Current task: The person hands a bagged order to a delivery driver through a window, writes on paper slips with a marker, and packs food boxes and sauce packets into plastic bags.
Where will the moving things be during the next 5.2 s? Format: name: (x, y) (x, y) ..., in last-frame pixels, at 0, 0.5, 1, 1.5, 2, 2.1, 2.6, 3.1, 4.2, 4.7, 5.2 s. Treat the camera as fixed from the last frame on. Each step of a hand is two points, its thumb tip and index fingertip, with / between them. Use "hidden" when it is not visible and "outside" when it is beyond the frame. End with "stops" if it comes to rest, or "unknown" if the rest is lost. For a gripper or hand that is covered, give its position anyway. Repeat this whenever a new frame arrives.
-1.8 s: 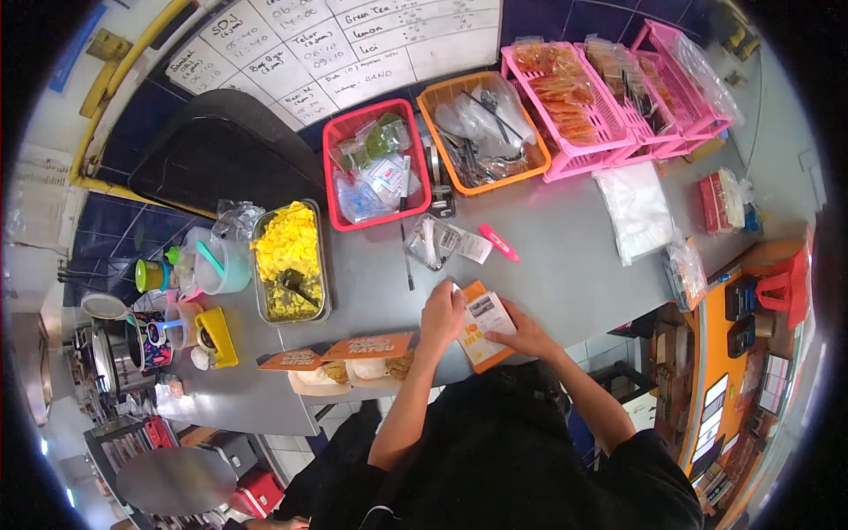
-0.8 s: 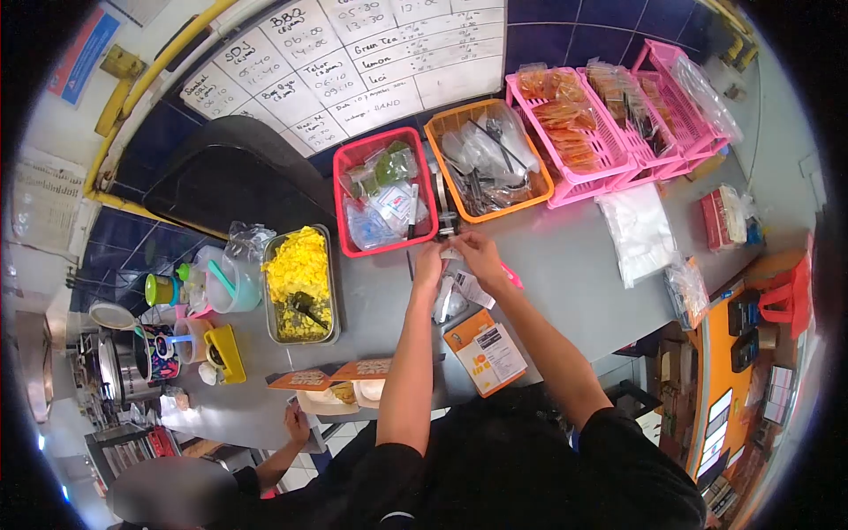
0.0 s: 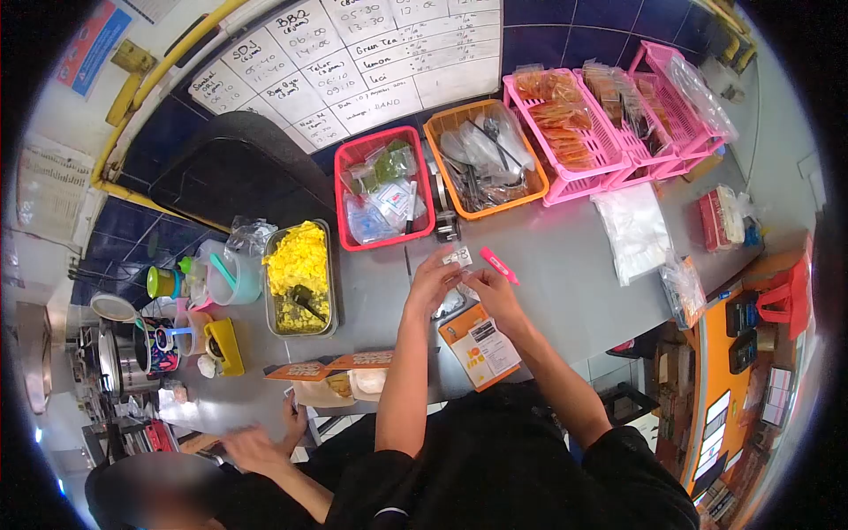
white numbered paper slip: (457, 257) (457, 253) (449, 257) (442, 261) (448, 264) (450, 263) (449, 263) (561, 275) (707, 282) (694, 278) (694, 276)
piece of clear tape: hidden hidden hidden hidden hidden hidden (446, 241) (576, 258) (700, 270) hidden hidden
left hand: (457, 261)/(453, 243) (453, 256)/(440, 236) (482, 229)/(478, 222) (507, 270)/(508, 259) (459, 252)/(456, 239) (455, 269)/(453, 257) (458, 268)/(454, 256) (560, 288)/(561, 273) (708, 301)/(706, 303) (699, 296)/(699, 300) (699, 297)/(698, 304)
right hand: (465, 273)/(464, 280) (465, 277)/(466, 284) (452, 293)/(445, 295) (519, 374)/(504, 373) (507, 251)/(500, 253) (472, 239)/(469, 241) (447, 235)/(452, 236) (576, 263)/(577, 243) (702, 262)/(696, 258) (688, 256)/(683, 252) (676, 246)/(673, 239)

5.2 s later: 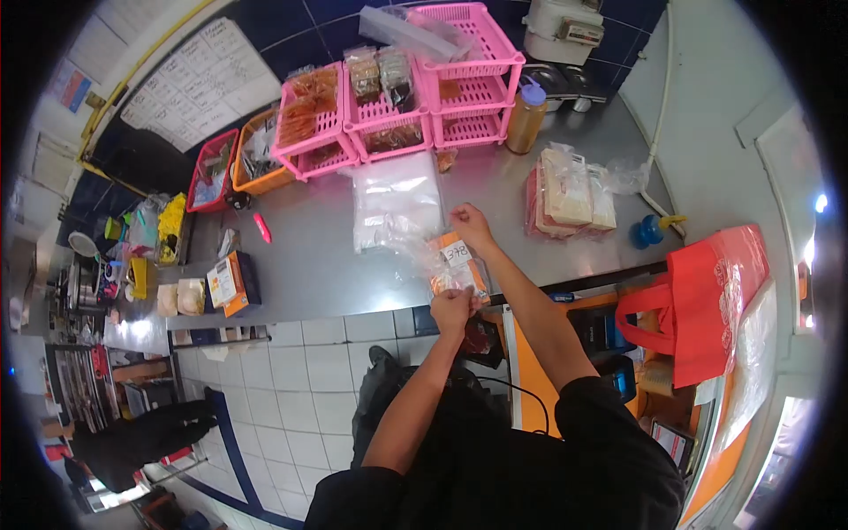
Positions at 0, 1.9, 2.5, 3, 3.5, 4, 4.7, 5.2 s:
tied plastic bag with boxed order: (454, 269) (809, 291) hidden hidden hidden hidden hidden hidden
orange food box: (235, 284) (235, 284) (235, 284) (235, 284) (235, 284) (236, 290) (319, 235) (319, 238)
white and green drink carton: (221, 282) (221, 282) (221, 282) (221, 282) (221, 282) (228, 291) (313, 232) (312, 233)
left hand: (467, 282)/(468, 292) (507, 279)/(502, 259) (506, 277)/(495, 258) (504, 276)/(493, 256) (212, 317)/(219, 317) (220, 300)/(234, 299) (284, 236)/(294, 242) (338, 285)/(340, 276)

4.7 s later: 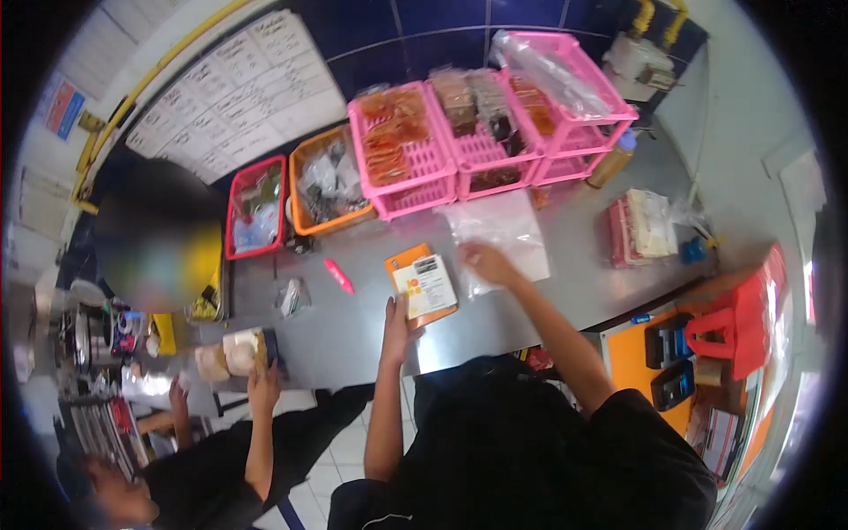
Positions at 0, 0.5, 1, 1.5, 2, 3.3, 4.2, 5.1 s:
clear plastic bag: hidden (497, 244) (490, 241) (631, 226) (565, 419) (428, 449) (537, 492) (605, 493)
left hand: (399, 295)/(395, 295) (473, 343)/(468, 331) (515, 306)/(506, 272) (514, 310)/(506, 266) (562, 410)/(573, 388) (435, 436)/(437, 439) (550, 474)/(549, 466) (558, 483)/(550, 488)
right hand: (460, 253)/(459, 248) (485, 254)/(486, 245) (483, 239)/(484, 238) (689, 255)/(680, 229) (624, 436)/(619, 428) (684, 458)/(709, 453) (560, 497)/(561, 483) (628, 515)/(636, 518)

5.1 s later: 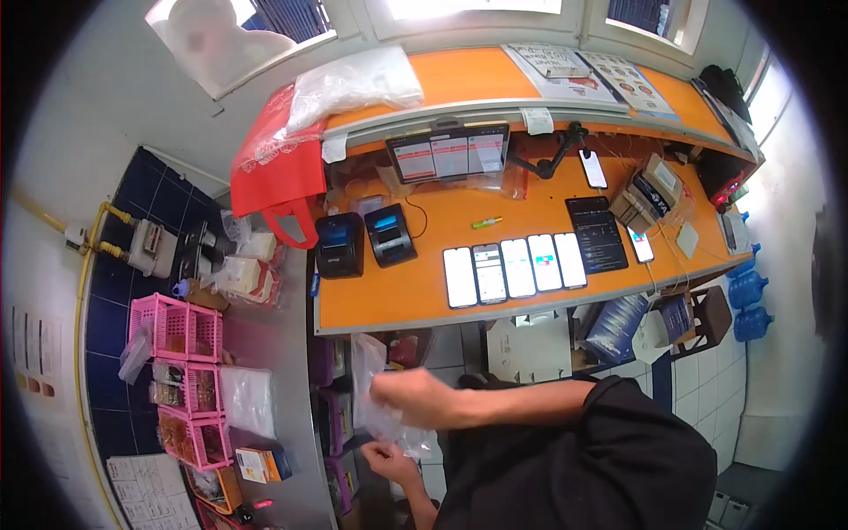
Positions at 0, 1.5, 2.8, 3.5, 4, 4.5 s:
clear plastic bag: (382, 401) (420, 415) (461, 420) (362, 475) (293, 515) (294, 508)
left hand: (388, 433)/(385, 444) (378, 445)/(342, 440) (404, 475)/(402, 462) (359, 510)/(338, 507) outside (289, 524)/(284, 524)
right hand: (386, 393)/(387, 386) (438, 394)/(432, 383) (486, 338)/(483, 359) (339, 419)/(342, 415) (333, 507)/(306, 503) (258, 505)/(244, 486)

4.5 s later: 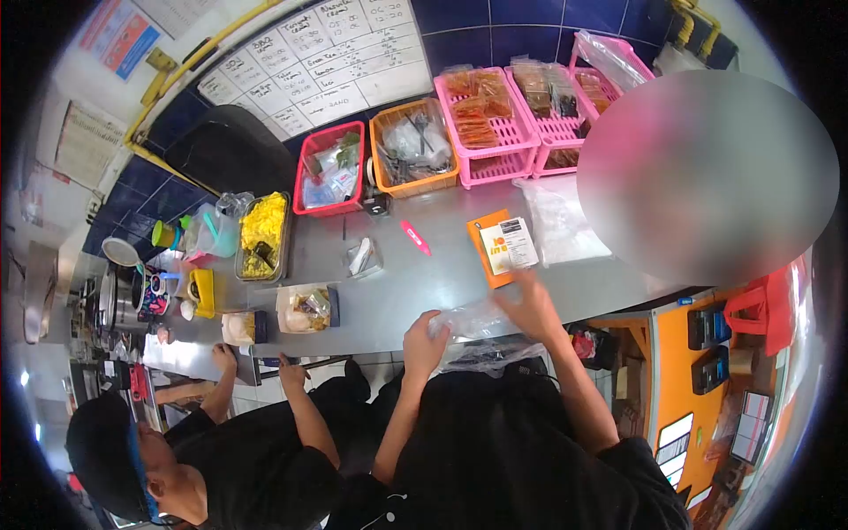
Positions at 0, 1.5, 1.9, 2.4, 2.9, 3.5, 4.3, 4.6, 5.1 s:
orange food box: (500, 248) (485, 228) (445, 309) (474, 313) (470, 317) (470, 311) (459, 303) (458, 293) (460, 292)
clear plastic bag: (484, 335) (454, 315) (465, 311) (472, 306) (471, 309) (464, 310) (464, 306) (461, 295) (460, 300)
small brown sauce packet: hidden hidden (602, 176) (602, 176) (600, 184) (409, 251) hidden hidden hidden
left hand: (447, 324)/(437, 311) (409, 310)/(406, 312) (407, 295)/(418, 298) (436, 315)/(428, 303) (431, 317)/(427, 309) (424, 317)/(424, 310) (427, 333)/(413, 320) (444, 327)/(424, 304) (473, 304)/(478, 275)
right hand: (493, 299)/(510, 267) (490, 256)/(483, 190) (460, 331)/(440, 278) (579, 182)/(579, 184) (607, 174)/(613, 176) (417, 238)/(420, 244) (473, 323)/(468, 272) (465, 314)/(455, 267) (504, 287)/(513, 273)

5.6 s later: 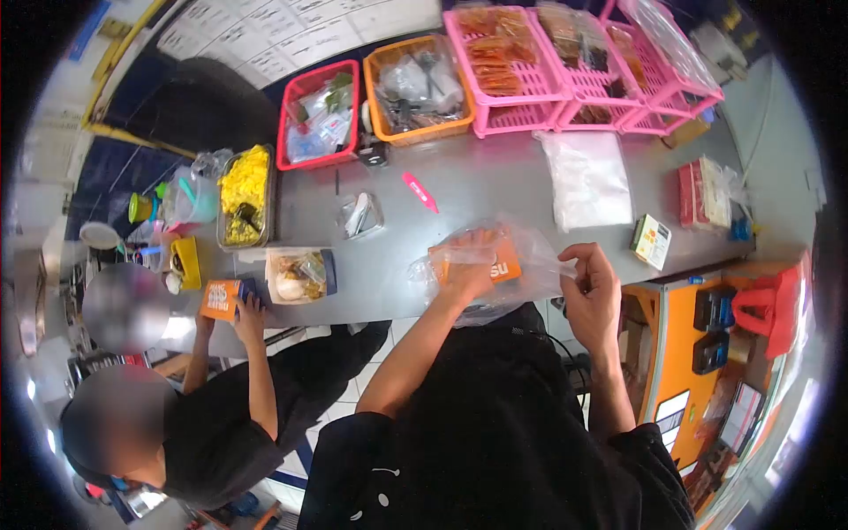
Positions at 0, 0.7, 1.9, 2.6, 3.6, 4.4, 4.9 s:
orange food box: (477, 260) (473, 259) (458, 269) (469, 260) (469, 260) (478, 269) (478, 268)
white and green drink carton: (651, 241) (651, 241) (651, 241) (651, 241) (439, 250) (486, 260) (481, 261)
clear plastic bag: (497, 269) (498, 265) (462, 259) (498, 254) (485, 250) (494, 287) (493, 282)
left hand: (496, 272)/(499, 227) (489, 261)/(492, 223) (426, 294)/(414, 252) (393, 304)/(410, 252) (392, 332)/(416, 273) (448, 344)/(451, 283) (381, 270)/(388, 268)
right hand: (566, 274)/(567, 257) (560, 267)/(556, 244) (481, 263)/(451, 243) (548, 254)/(540, 218) (469, 294)/(445, 224) (545, 294)/(524, 237) (531, 301)/(530, 272)

